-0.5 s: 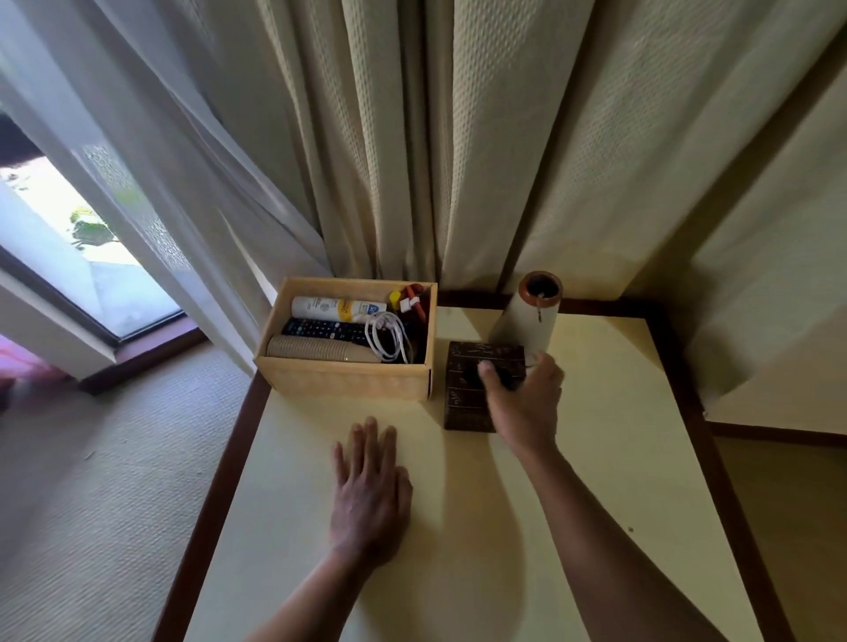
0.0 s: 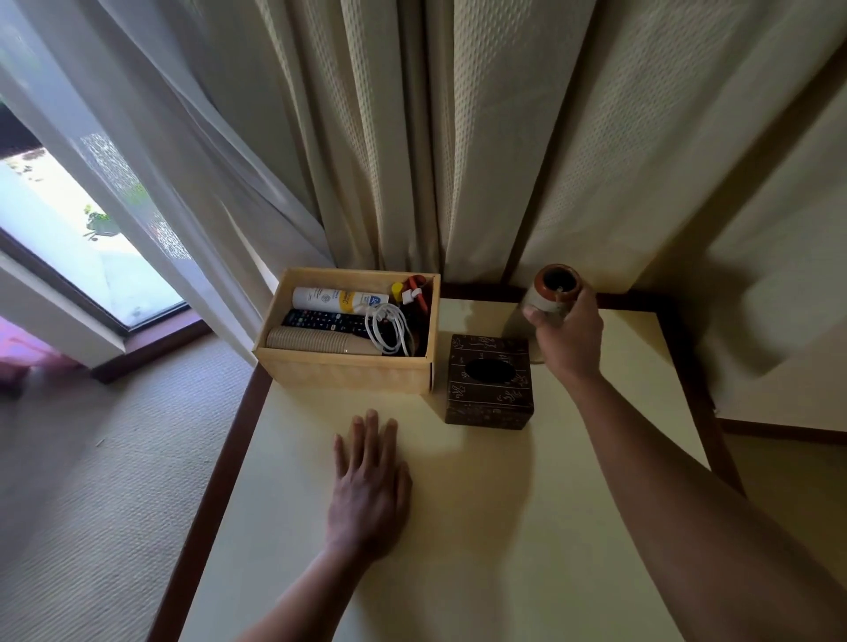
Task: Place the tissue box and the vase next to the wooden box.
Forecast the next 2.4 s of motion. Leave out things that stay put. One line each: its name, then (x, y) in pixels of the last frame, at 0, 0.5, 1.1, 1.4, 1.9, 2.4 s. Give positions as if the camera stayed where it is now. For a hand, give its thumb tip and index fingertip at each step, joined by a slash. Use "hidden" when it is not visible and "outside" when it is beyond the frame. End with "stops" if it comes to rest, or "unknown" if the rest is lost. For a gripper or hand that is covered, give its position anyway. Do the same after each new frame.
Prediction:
dark brown patterned tissue box: (490, 380) (490, 380) (482, 334) (473, 324) stops
white vase with brown rim: (545, 311) (564, 314) (564, 314) (564, 314) (564, 314) (547, 306)
right hand: (525, 308)/(561, 283) (547, 360)/(590, 332) (475, 364)/(511, 314) (467, 354)/(499, 304) (545, 361)/(589, 336) (528, 339)/(566, 299)

